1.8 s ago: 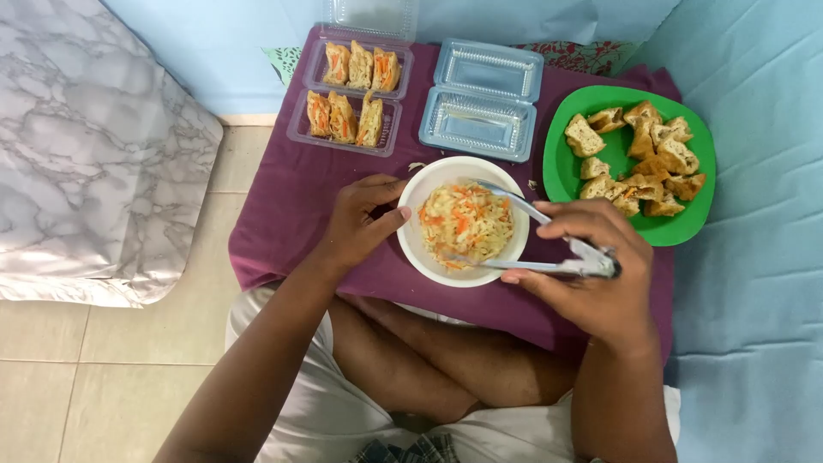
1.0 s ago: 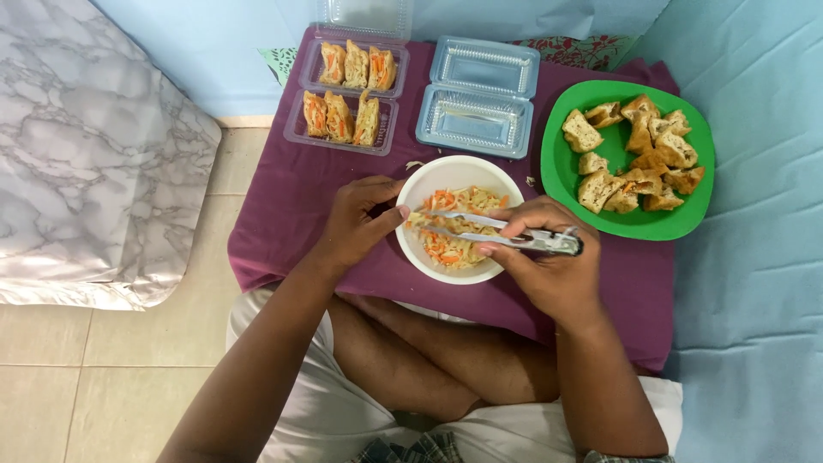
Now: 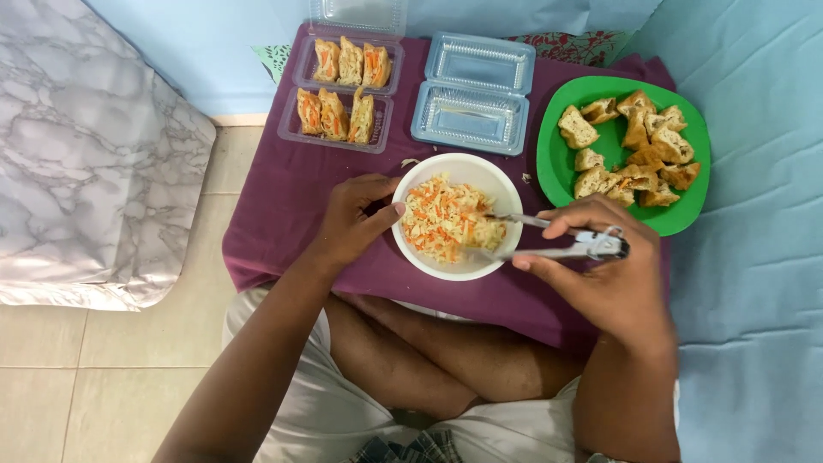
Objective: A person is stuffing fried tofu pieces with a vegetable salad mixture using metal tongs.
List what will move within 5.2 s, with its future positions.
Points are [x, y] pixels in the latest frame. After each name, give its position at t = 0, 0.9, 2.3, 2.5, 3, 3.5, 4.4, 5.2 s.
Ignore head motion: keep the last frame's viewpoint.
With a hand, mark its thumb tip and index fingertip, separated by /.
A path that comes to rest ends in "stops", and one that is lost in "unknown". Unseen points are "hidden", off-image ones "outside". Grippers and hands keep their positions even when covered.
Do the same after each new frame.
metal tongs: [550, 240] [502, 178] [524, 183] [489, 196] [558, 176] [529, 185] [572, 178] [528, 181]
left hand: [403, 203]/[411, 186] [407, 213]/[415, 182] [402, 187]/[400, 191] [402, 186]/[398, 191] [394, 189]/[398, 188] [399, 185]/[399, 189] [395, 188]/[398, 187] [393, 189]/[397, 186]
right hand: [521, 259]/[553, 239] [495, 203]/[498, 147] [522, 212]/[527, 161] [488, 218]/[494, 184] [552, 207]/[561, 160] [519, 216]/[528, 167] [561, 211]/[579, 173] [520, 209]/[536, 180]

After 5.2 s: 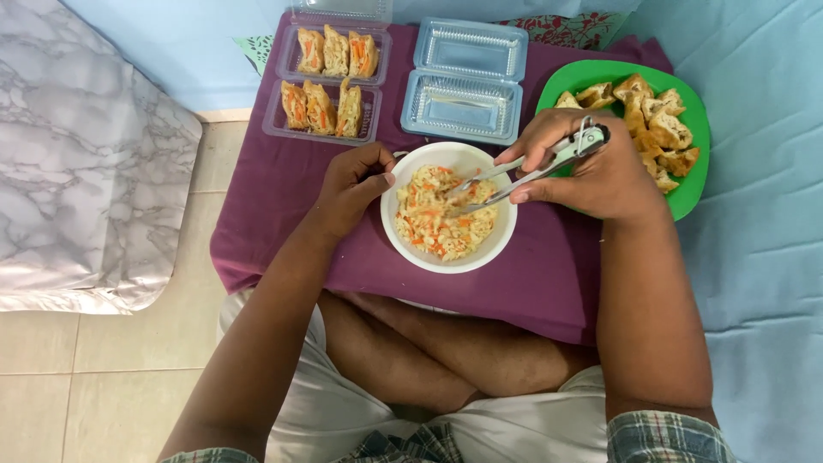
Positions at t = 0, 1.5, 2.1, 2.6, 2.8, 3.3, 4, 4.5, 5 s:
metal tongs: [527, 172] [493, 190] [480, 191] [480, 185] [511, 175] [508, 184] [528, 176] [533, 177] [534, 180]
right hand: [520, 202]/[536, 172] [488, 216]/[493, 173] [467, 220]/[483, 192] [466, 209]/[485, 181] [493, 197]/[517, 171] [498, 212]/[514, 180] [516, 212]/[534, 174] [515, 212]/[531, 183] [520, 212]/[532, 182]

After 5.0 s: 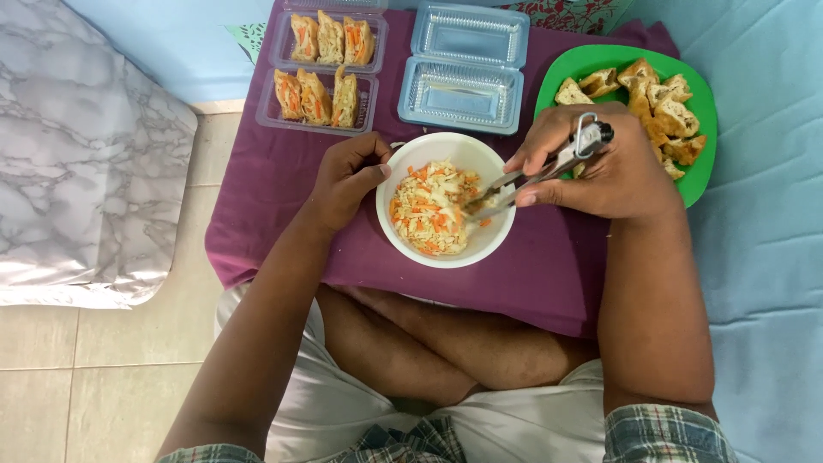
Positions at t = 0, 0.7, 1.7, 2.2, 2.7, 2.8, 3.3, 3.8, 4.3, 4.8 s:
metal tongs: [538, 171] [522, 166] [529, 162] [531, 164] [540, 162] [535, 161] [498, 175] [490, 177] [522, 162] [521, 166]
right hand: [523, 204]/[535, 173] [511, 196]/[529, 160] [514, 194]/[532, 159] [515, 201]/[528, 160] [522, 197]/[535, 158] [511, 194]/[533, 163] [484, 207]/[505, 172] [477, 213]/[497, 175] [504, 192]/[524, 160] [501, 195]/[523, 166]

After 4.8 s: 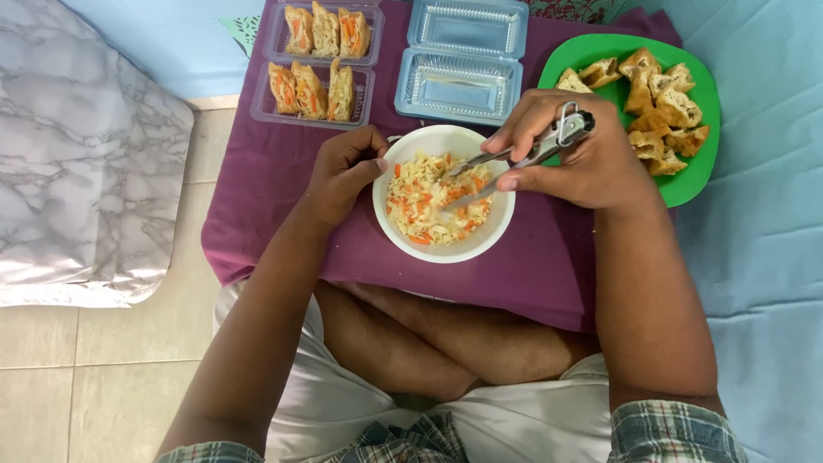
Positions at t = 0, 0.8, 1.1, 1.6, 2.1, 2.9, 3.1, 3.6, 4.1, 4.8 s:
metal tongs: [519, 159] [550, 155] [541, 158] [498, 165] [482, 176] [525, 161] [564, 161] [551, 147] [508, 167] [497, 171]
right hand: [499, 189]/[522, 159] [529, 189]/[549, 144] [512, 186]/[535, 159] [481, 197]/[502, 169] [464, 203]/[484, 178] [509, 192]/[536, 160] [548, 191]/[569, 151] [534, 177]/[564, 129] [495, 198]/[508, 156] [488, 205]/[488, 116]

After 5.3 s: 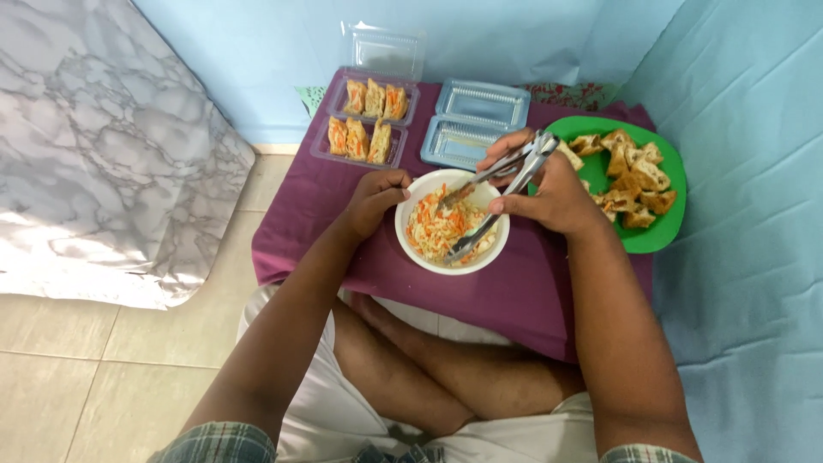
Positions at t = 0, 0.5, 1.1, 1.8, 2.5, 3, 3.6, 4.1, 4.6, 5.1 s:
metal tongs: [502, 185] [489, 191] [499, 186] [504, 192] [512, 191] [488, 201] [515, 191] [520, 190] [528, 188] [525, 185]
right hand: [489, 210]/[494, 151] [474, 226]/[478, 165] [485, 217]/[496, 165] [482, 220]/[493, 183] [485, 217]/[504, 187] [468, 226]/[484, 200] [487, 213]/[506, 188] [493, 213]/[512, 191] [499, 212]/[518, 192] [499, 207]/[515, 187]

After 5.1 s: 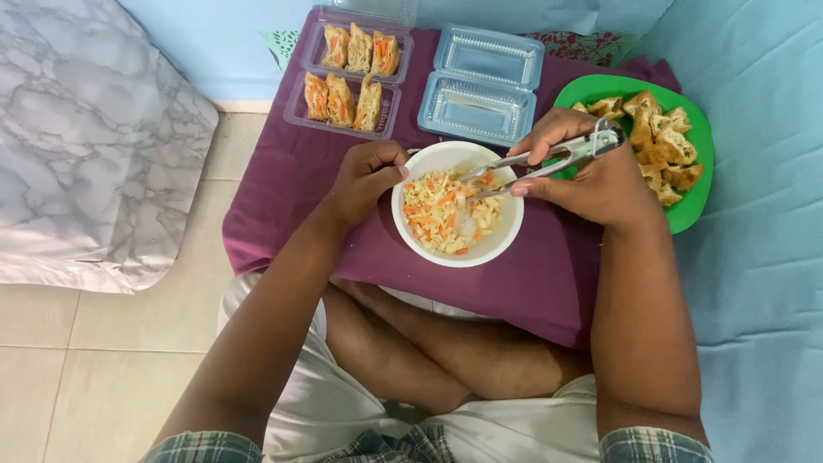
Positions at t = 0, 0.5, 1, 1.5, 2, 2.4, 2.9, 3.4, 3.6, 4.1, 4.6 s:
metal tongs: [544, 161] [550, 170] [559, 163] [552, 165] [528, 171] [502, 177] [527, 178] [554, 199] [561, 208] [542, 215] [536, 217]
left hand: [403, 172]/[399, 184] [404, 172]/[400, 183] [401, 174]/[402, 179] [401, 174]/[403, 179] [405, 169]/[400, 182] [404, 169]/[401, 183] [411, 164]/[404, 179] [406, 149]/[403, 183] [405, 149]/[405, 185] [373, 143]/[388, 152] [412, 252]/[379, 280]
right hand: [512, 187]/[531, 163] [517, 205]/[537, 167] [537, 201]/[561, 162] [528, 199]/[558, 162] [502, 197]/[528, 170] [489, 205]/[506, 170] [530, 197]/[542, 135] [582, 216]/[604, 171] [595, 225]/[617, 189] [572, 248]/[600, 230] [540, 251]/[582, 233]

